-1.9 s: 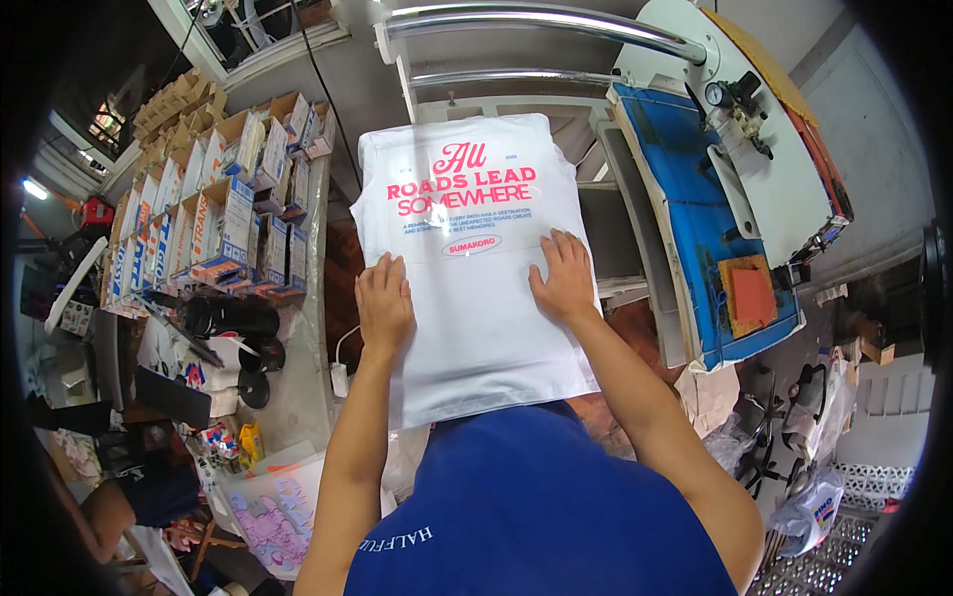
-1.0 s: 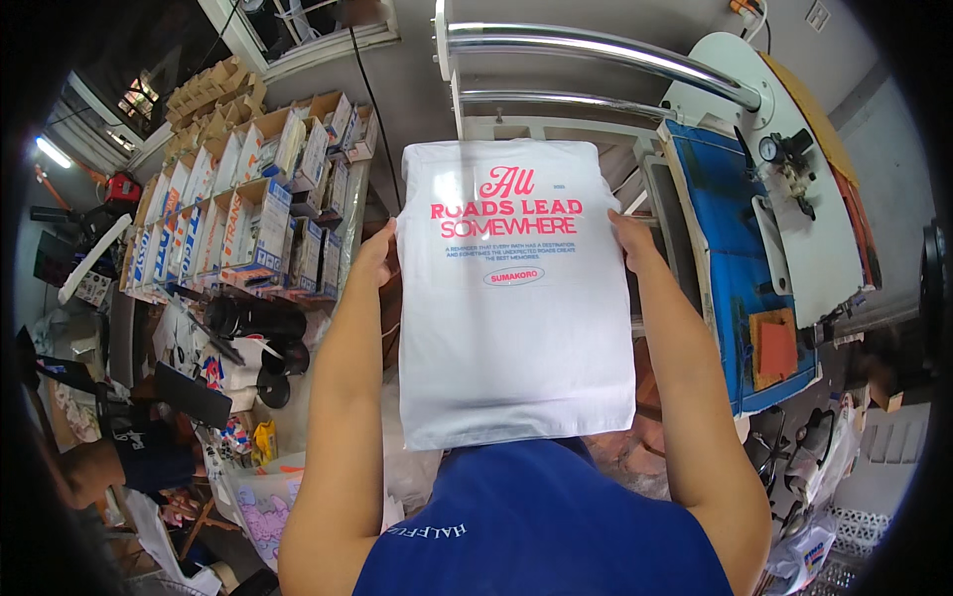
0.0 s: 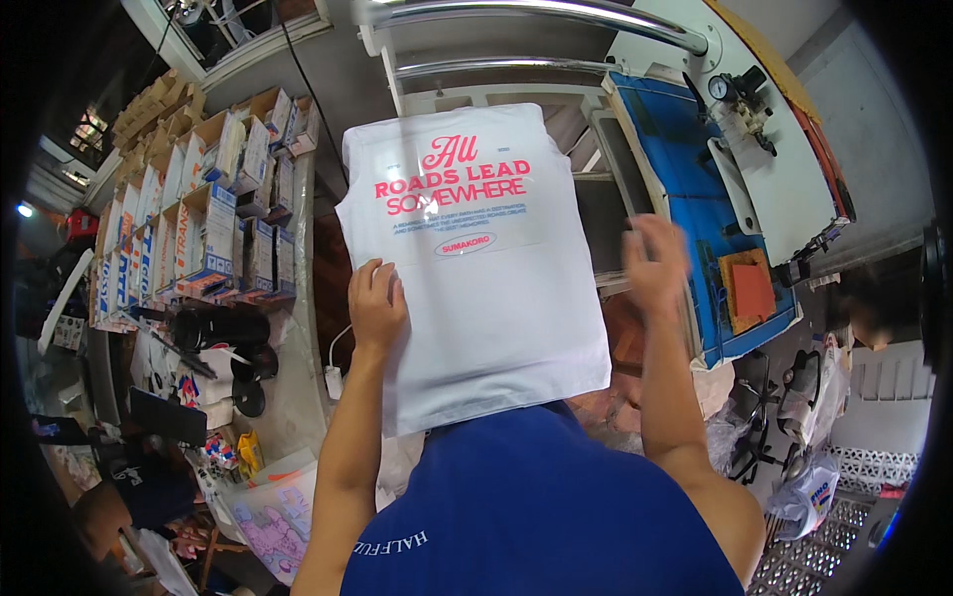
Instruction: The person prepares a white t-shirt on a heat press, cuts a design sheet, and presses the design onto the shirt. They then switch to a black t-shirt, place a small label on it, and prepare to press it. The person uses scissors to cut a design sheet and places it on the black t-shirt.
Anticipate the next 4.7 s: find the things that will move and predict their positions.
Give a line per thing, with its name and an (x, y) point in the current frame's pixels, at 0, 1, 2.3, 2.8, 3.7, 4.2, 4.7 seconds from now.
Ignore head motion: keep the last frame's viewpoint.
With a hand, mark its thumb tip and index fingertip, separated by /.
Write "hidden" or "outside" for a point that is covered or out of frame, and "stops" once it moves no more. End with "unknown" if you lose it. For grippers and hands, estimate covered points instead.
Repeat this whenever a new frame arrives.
sliding heat press head with blue plate: (712, 209) (645, 218) (451, 244) stops
left hand: (394, 285)/(389, 267) (394, 269)/(392, 253) (472, 484)/(470, 482) (531, 511)/(532, 514) outside outside outside
right hand: (645, 240)/(649, 224) (712, 277)/(733, 271) (487, 340)/(511, 297) (507, 363)/(496, 337) (465, 309)/(485, 270) (477, 305)/(496, 281) (468, 327)/(493, 313)

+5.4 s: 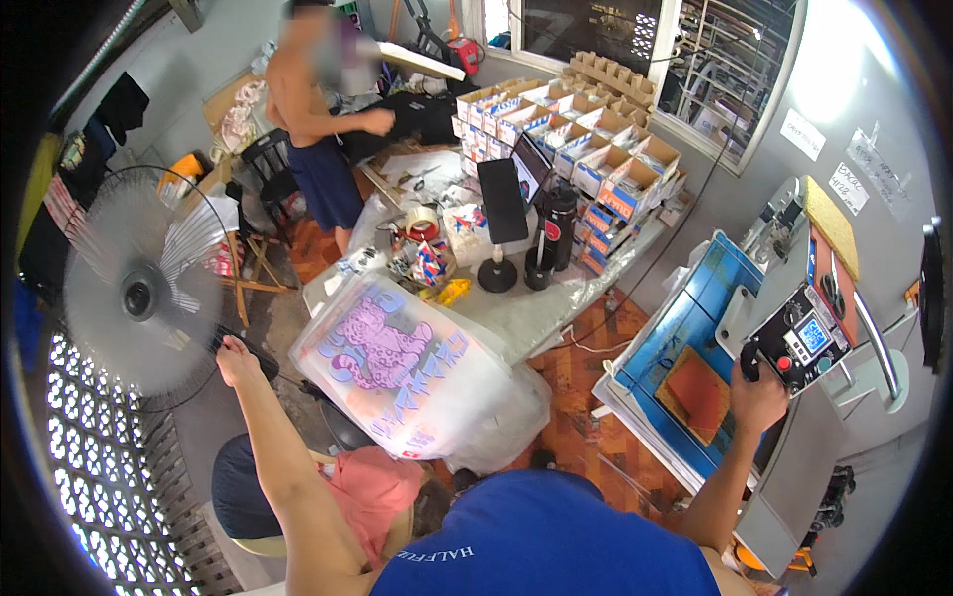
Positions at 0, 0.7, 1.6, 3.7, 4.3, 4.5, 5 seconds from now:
sliding heat press head with blue plate: (712, 350) (712, 350) (712, 350) (720, 353) (747, 362) (765, 374) (804, 422)
left hand: (222, 346)/(226, 340) (223, 345)/(227, 341) (226, 352)/(232, 346) (498, 479)/(494, 478) (508, 458)/(503, 457) (511, 461)/(506, 459) (489, 466)/(485, 468)
right hand: (744, 364)/(758, 369) (746, 362)/(760, 367) (740, 352)/(759, 367) (738, 366)/(750, 380) (762, 392)/(770, 408) (780, 418)/(788, 419) (831, 473)/(831, 477)

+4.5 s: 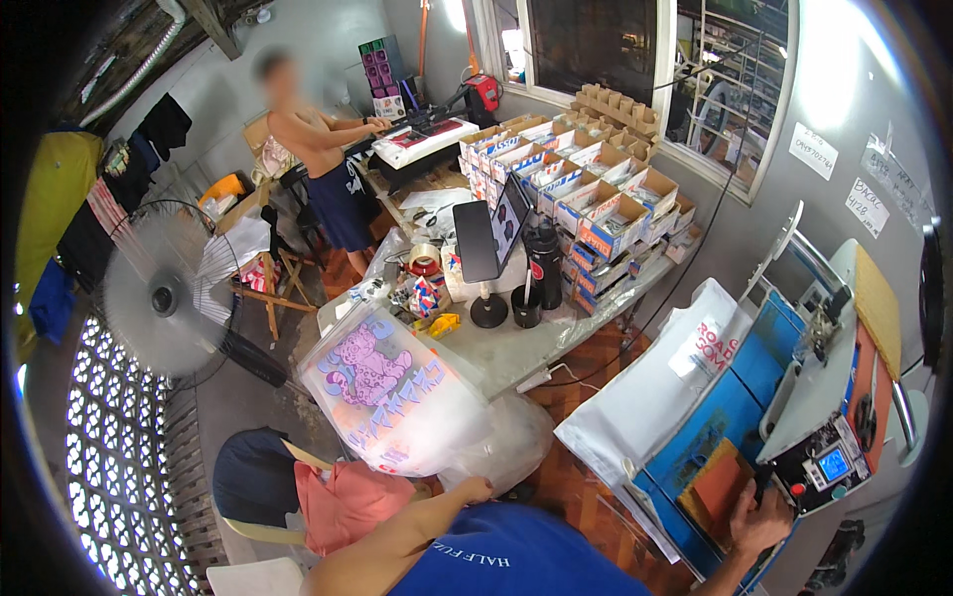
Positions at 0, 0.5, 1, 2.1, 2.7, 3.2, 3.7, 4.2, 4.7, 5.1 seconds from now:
white printed t-shirt: (648, 402) (648, 402) (648, 402) (221, 556) outside outside (249, 594) stops
sliding heat press head with blue plate: (742, 432) (794, 486) (808, 532) stops
black t-shirt: hidden hidden hidden hidden hidden hidden hidden hidden (414, 367) (497, 444)
pink leopard design sheet: (380, 384) (380, 384) (380, 384) (380, 384) (380, 384) (380, 384) (380, 384) (387, 383) (353, 366) (389, 400)
left hand: (491, 491)/(489, 490) (469, 493)/(467, 495) (531, 416)/(540, 431) outside outside outside (418, 420)/(406, 387) (385, 396)/(390, 386) (302, 364)/(308, 362) (389, 416)/(389, 399)
right hand: (757, 482)/(769, 484) (821, 543)/(823, 546) (733, 558)/(734, 561) (181, 492)/(168, 467) (274, 579)/(276, 574) (542, 517)/(548, 511) (546, 515)/(552, 510) (472, 442)/(477, 445) (398, 379)/(402, 392) (511, 454)/(509, 441)

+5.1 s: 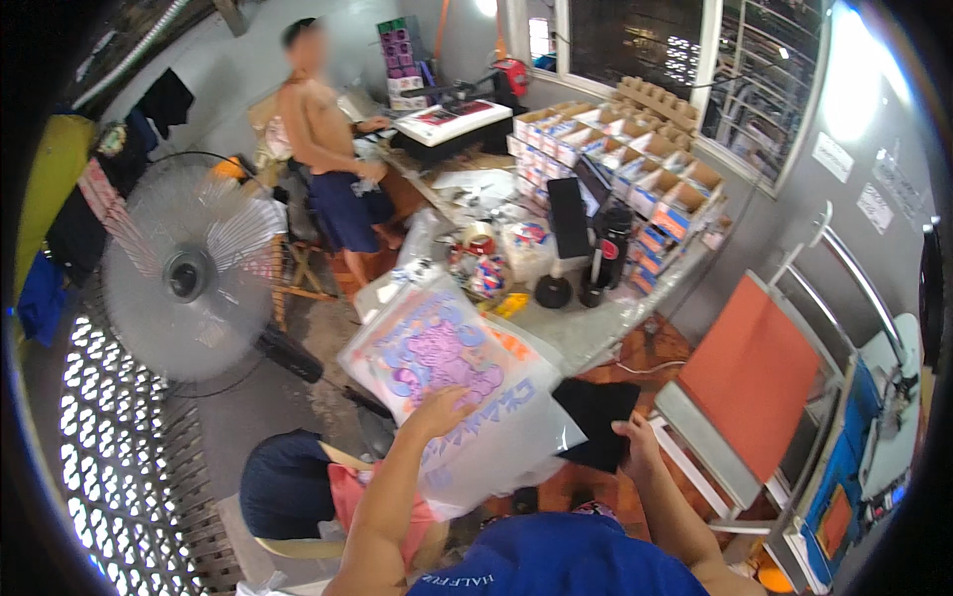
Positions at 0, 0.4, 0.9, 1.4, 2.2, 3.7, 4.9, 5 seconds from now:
black t-shirt: (596, 420) (653, 464) (715, 514) (706, 494) (719, 443) (736, 409) (766, 389) (766, 389)
small red-orange square pad: (836, 521) (836, 521) (836, 521) (836, 521) (836, 521) (836, 521) (751, 430) (751, 391)
left hand: (471, 403)/(467, 385) (614, 444)/(610, 436) (697, 528)/(717, 525) (699, 468)/(698, 456) (673, 357)/(675, 358) (677, 343)/(671, 353) (763, 409)/(777, 400) (758, 379)/(769, 374)
right hand: (612, 427)/(607, 415) (675, 503)/(670, 484) (709, 534)/(728, 517) (717, 535)/(735, 529) (754, 539)/(763, 531) (778, 471)/(767, 481) (766, 423)/(771, 414) (768, 395)/(771, 389)

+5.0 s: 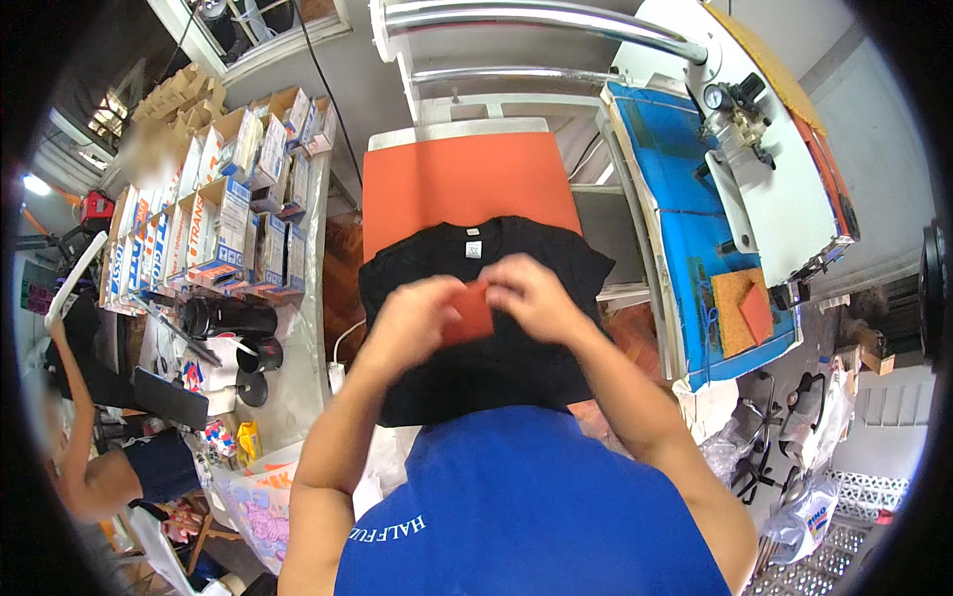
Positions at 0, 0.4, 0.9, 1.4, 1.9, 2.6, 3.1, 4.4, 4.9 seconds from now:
black t-shirt: (484, 328) (484, 328) (464, 321) (471, 315) (489, 302) (472, 328) stops
small red-orange square pad: (468, 313) (482, 204) hidden hidden hidden hidden hidden hidden hidden
left hand: (455, 311)/(466, 286) (468, 198)/(475, 193) (465, 238)/(462, 224) (467, 236)/(464, 223) (460, 234)/(462, 225) (458, 280)/(457, 235) (460, 291)/(461, 237) (107, 369)/(106, 365) (111, 262)/(112, 269)
right hand: (496, 295)/(494, 280) (499, 238)/(493, 226) (499, 229)/(497, 217) (497, 224)/(496, 218) (500, 224)/(499, 219) (498, 277)/(509, 275) (500, 286)/(492, 238) (190, 283)/(170, 262) (199, 280)/(177, 253)

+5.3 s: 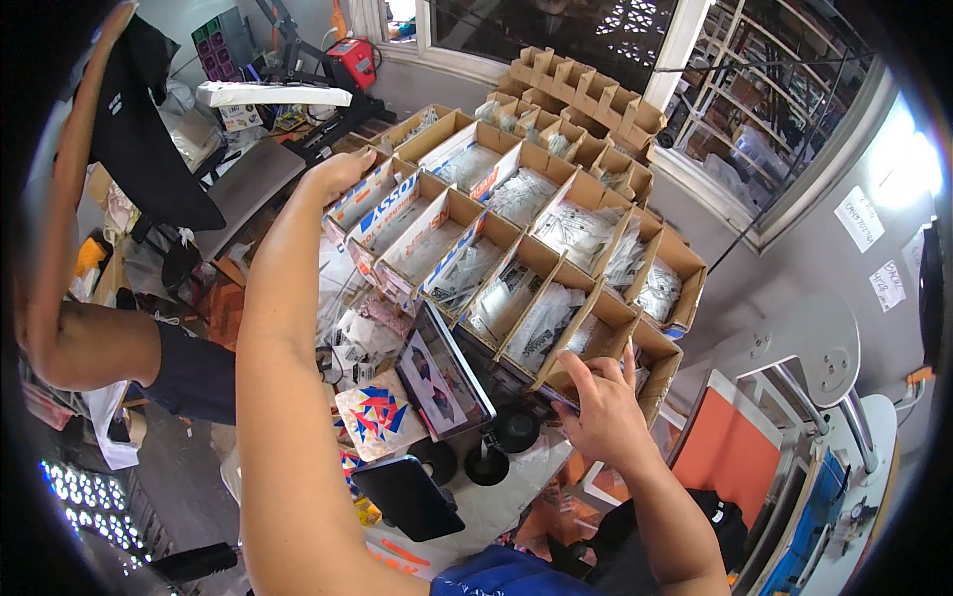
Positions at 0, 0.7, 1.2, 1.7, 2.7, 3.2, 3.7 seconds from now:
small transfer label: hidden (361, 165) (353, 166) (336, 143) (675, 566) (707, 526) (700, 523)
left hand: (375, 155)/(369, 178) (356, 176)/(356, 171) (352, 171)/(340, 178) (335, 145)/(338, 142) (660, 569)/(675, 565) (699, 523)/(704, 520) (689, 525)/(684, 523)
right hand: (563, 407)/(567, 354) (567, 405)/(569, 354) (566, 405)/(569, 355) (561, 402)/(567, 350) (675, 568)/(669, 569) (712, 529)/(709, 526) (710, 534)/(712, 528)

